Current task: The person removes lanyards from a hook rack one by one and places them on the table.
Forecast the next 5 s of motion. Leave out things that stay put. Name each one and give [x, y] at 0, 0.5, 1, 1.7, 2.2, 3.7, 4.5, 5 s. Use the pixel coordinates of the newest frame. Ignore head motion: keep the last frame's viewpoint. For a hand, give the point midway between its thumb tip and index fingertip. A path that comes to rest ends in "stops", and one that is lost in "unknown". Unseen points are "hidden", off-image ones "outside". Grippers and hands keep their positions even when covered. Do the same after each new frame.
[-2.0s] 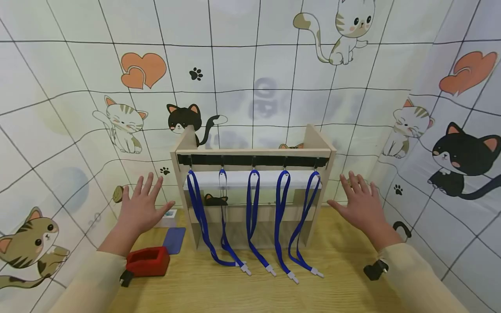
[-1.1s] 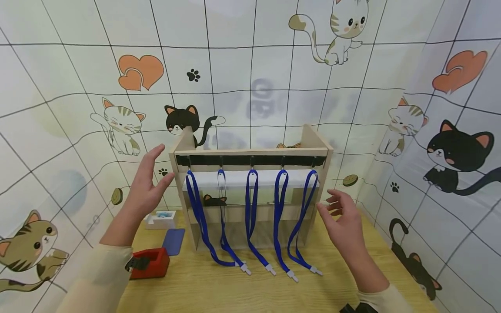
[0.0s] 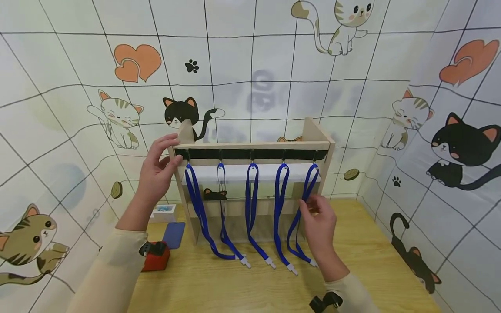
blue lanyard with white clip: [299, 215] [302, 213] [320, 202] [345, 181] [344, 171] [344, 190] [335, 207] [331, 208]
right hand: [306, 201] [308, 199] [326, 185] [350, 161] [347, 155] [344, 179] [341, 198] [340, 207]

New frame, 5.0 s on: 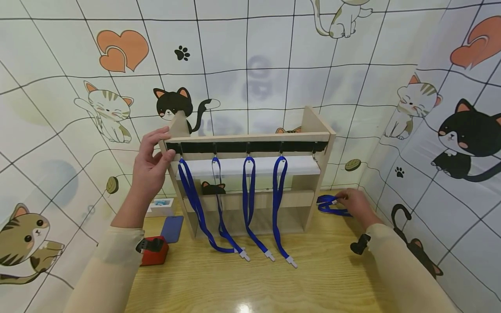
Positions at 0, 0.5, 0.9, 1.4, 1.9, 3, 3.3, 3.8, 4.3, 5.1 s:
blue lanyard with white clip: [330, 205] [329, 206] [338, 212] stops
blue lanyard with white clip: [276, 209] [276, 209] [276, 209] [276, 209] [276, 209] [274, 207] [276, 206] [280, 203] [290, 214] [335, 204]
right hand: [340, 199] [341, 202] [339, 198] [332, 195] [300, 198] [278, 198] [278, 197] [283, 193] [297, 189] [344, 177]

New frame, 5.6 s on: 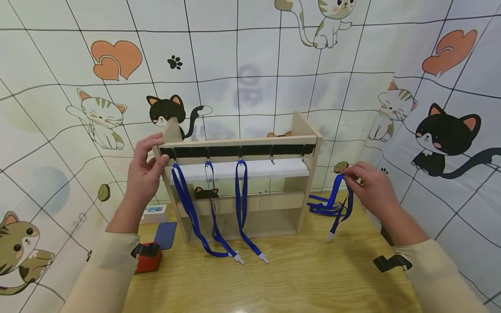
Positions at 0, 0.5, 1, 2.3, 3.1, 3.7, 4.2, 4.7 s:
blue lanyard with white clip: [341, 200] [351, 200] [340, 210] [333, 222] [332, 223] [337, 226] stops
right hand: [346, 177] [355, 177] [348, 191] [343, 221] [342, 215] [328, 201] [289, 197] [254, 194]

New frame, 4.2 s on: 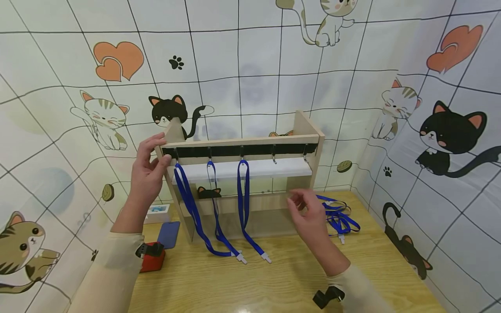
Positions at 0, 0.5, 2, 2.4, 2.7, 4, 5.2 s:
blue lanyard with white clip: [243, 210] [243, 210] [233, 205] [241, 204] [253, 200] [332, 210] [333, 223]
right hand: [291, 197] [256, 193] [232, 200] [242, 197] [254, 189] [341, 186] [344, 206]

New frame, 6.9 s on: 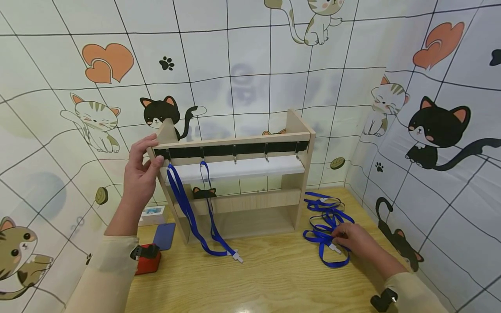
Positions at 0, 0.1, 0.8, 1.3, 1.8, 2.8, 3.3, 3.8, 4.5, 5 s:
blue lanyard with white clip: [326, 243] [326, 243] [314, 245] stops
blue lanyard with white clip: [211, 212] [211, 212] [211, 212] [211, 212] [211, 212] [207, 184] [208, 208] [218, 215] [255, 218] [282, 203]
right hand: [335, 241] [335, 241] [314, 224] [260, 205] [216, 191] [208, 184] [207, 189] [218, 189] [258, 184] [293, 168]

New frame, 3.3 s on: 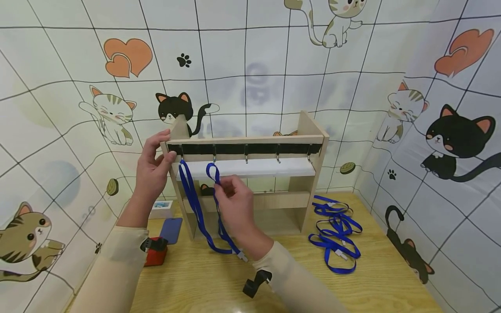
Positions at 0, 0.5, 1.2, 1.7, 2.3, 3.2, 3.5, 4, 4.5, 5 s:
blue lanyard with white clip: [218, 205] [227, 213] [264, 218] [293, 205] [315, 203] [308, 230] [312, 240] [310, 250] [312, 261] [310, 270]
right hand: [218, 187] [228, 187] [269, 184] [306, 170] [327, 168] [313, 195] [310, 207] [306, 222] [301, 235] [295, 246]

